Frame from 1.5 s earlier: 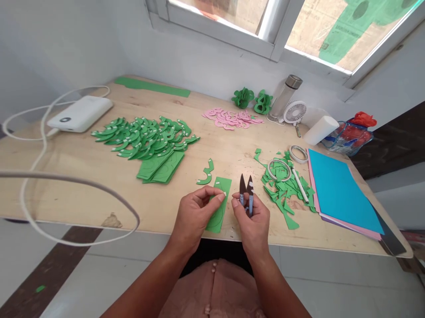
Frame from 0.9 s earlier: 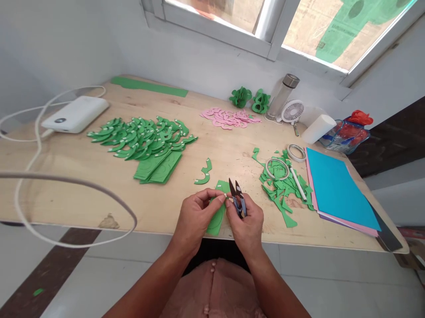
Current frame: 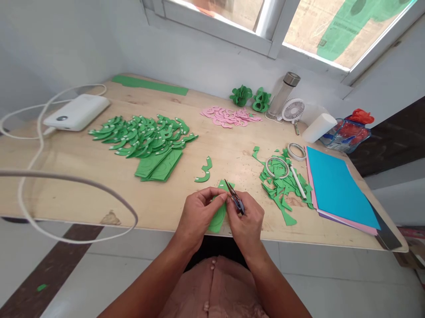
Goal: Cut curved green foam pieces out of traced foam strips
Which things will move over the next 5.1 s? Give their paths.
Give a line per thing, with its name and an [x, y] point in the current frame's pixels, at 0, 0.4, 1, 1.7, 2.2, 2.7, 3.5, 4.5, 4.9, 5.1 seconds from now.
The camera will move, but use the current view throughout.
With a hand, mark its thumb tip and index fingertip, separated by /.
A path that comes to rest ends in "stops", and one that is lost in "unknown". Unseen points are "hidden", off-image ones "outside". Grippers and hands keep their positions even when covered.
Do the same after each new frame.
blue-handled thread snips: [235, 197] [248, 190] [241, 194] [238, 192] [237, 192] [236, 193] [235, 194] [234, 197] stops
traced green foam strip: [220, 207] [220, 202] [223, 191] [224, 188] [225, 189] [226, 190] [226, 190] [225, 188] stops
left hand: [231, 195]/[230, 197] [225, 195]/[227, 189] [223, 194]/[219, 177] [226, 194]/[228, 198] [226, 196]/[227, 200] [226, 199]/[227, 203] stops
right hand: [231, 198]/[226, 198] [235, 194]/[234, 197] [227, 200]/[227, 203] [228, 197]/[227, 201] [228, 199]/[229, 203] [229, 200]/[230, 205] [230, 201]/[230, 208] [232, 201]/[227, 206] [231, 202]/[224, 200] [230, 202]/[226, 198]

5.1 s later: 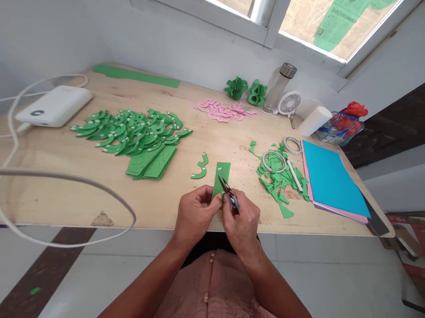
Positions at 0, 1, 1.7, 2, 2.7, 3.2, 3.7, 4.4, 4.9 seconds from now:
blue-handled thread snips: [229, 193] [243, 185] [242, 187] [240, 187] [236, 188] [235, 188] [244, 187] [234, 192] [236, 189]
traced green foam strip: [221, 183] [227, 185] [225, 174] [226, 167] [230, 171] [231, 172] [229, 173] stops
left hand: [222, 196]/[223, 200] [223, 199]/[221, 185] [212, 188]/[219, 186] [223, 189]/[228, 181] [229, 191]/[230, 190] [226, 190]/[228, 192] [223, 189]/[224, 192] [226, 191]/[230, 190] [224, 191]/[231, 186]
right hand: [228, 198]/[223, 193] [233, 188]/[235, 198] [242, 193]/[231, 193] [240, 194]/[230, 191] [235, 194]/[233, 184] [233, 194]/[233, 185] [238, 192]/[237, 185] [229, 195]/[227, 189] [229, 191]/[229, 187]

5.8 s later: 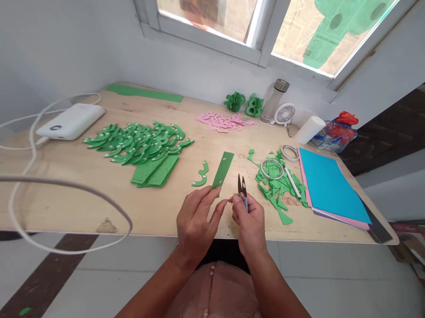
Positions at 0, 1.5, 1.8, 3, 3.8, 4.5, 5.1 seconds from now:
blue-handled thread snips: [243, 193] [239, 197] [234, 199] [227, 200] [229, 201] [247, 198] [246, 206]
traced green foam strip: [222, 172] [228, 184] [231, 182] [233, 185] [233, 186] [230, 186] [226, 197]
left hand: [222, 200]/[222, 190] [223, 203]/[219, 193] [224, 202]/[224, 205] [222, 206]/[225, 211] [220, 204]/[221, 208] [222, 203]/[220, 210] [221, 215]/[218, 218]
right hand: [234, 195]/[233, 206] [230, 200]/[228, 205] [225, 202]/[224, 208] [224, 204]/[222, 210] [224, 205]/[220, 208] [233, 200]/[237, 202] [232, 210]/[236, 209]

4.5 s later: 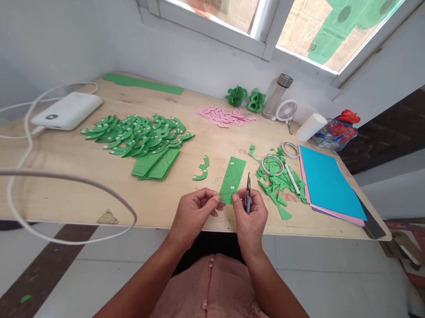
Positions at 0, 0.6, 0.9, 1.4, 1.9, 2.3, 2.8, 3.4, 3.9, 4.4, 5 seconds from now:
blue-handled thread snips: [248, 193] [247, 201] [258, 201] [257, 205] [249, 206] [246, 204] [242, 201] [235, 193] [240, 191] [242, 190] [238, 192]
traced green foam strip: [232, 181] [228, 191] [234, 207] [236, 213] [227, 218] [223, 216] [225, 209] [224, 200] [218, 201] [219, 195] [217, 193]
left hand: [223, 197]/[222, 204] [222, 209]/[219, 211] [226, 222]/[223, 225] [234, 230]/[236, 204] [232, 229]/[232, 204] [229, 228]/[226, 200] [230, 221]/[228, 194] [229, 212]/[237, 193] [223, 201]/[223, 186] [223, 192]/[223, 183] [221, 190]/[218, 184]
right hand: [234, 195]/[239, 197] [234, 204]/[238, 204] [243, 205]/[248, 202] [240, 210]/[246, 205] [238, 209]/[237, 207] [231, 211]/[236, 204] [227, 206]/[235, 198] [222, 198]/[228, 195] [228, 195]/[232, 194] [239, 194]/[231, 199] [236, 195]/[226, 200]

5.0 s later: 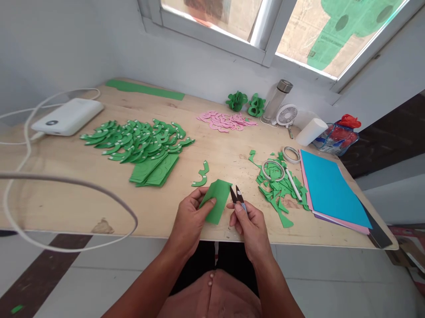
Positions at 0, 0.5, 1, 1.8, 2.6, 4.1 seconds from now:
blue-handled thread snips: [238, 200] [245, 201] [241, 201] [250, 196] [251, 192] [239, 207]
traced green foam strip: [216, 201] [216, 203] [216, 201] [226, 205] [229, 214] [216, 182]
left hand: [220, 198]/[218, 192] [215, 207]/[219, 197] [215, 206]/[218, 195] [231, 206]/[226, 193] [232, 208]/[231, 211] [235, 189]/[231, 195]
right hand: [236, 203]/[226, 208] [237, 206]/[231, 207] [234, 206]/[228, 207] [236, 198]/[236, 202] [236, 196]/[238, 200] [243, 206]/[231, 215]

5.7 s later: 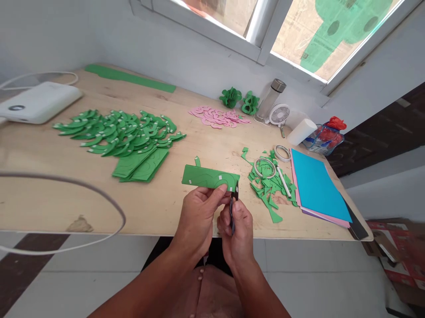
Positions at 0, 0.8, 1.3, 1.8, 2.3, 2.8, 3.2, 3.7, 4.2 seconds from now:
left hand: [231, 186]/[227, 190] [231, 186]/[227, 192] [230, 188]/[226, 193] [230, 189]/[227, 195] [233, 192]/[228, 199] [232, 191]/[226, 201] [232, 192]/[228, 199] [232, 195]/[230, 202] [229, 192]/[228, 200]
right hand: [236, 202]/[228, 216] [236, 203]/[227, 216] [236, 203]/[230, 221] [234, 206]/[225, 218] [236, 207]/[228, 223] [235, 208]/[222, 216] [234, 210]/[221, 217] [236, 209]/[221, 216] [233, 207]/[221, 216]

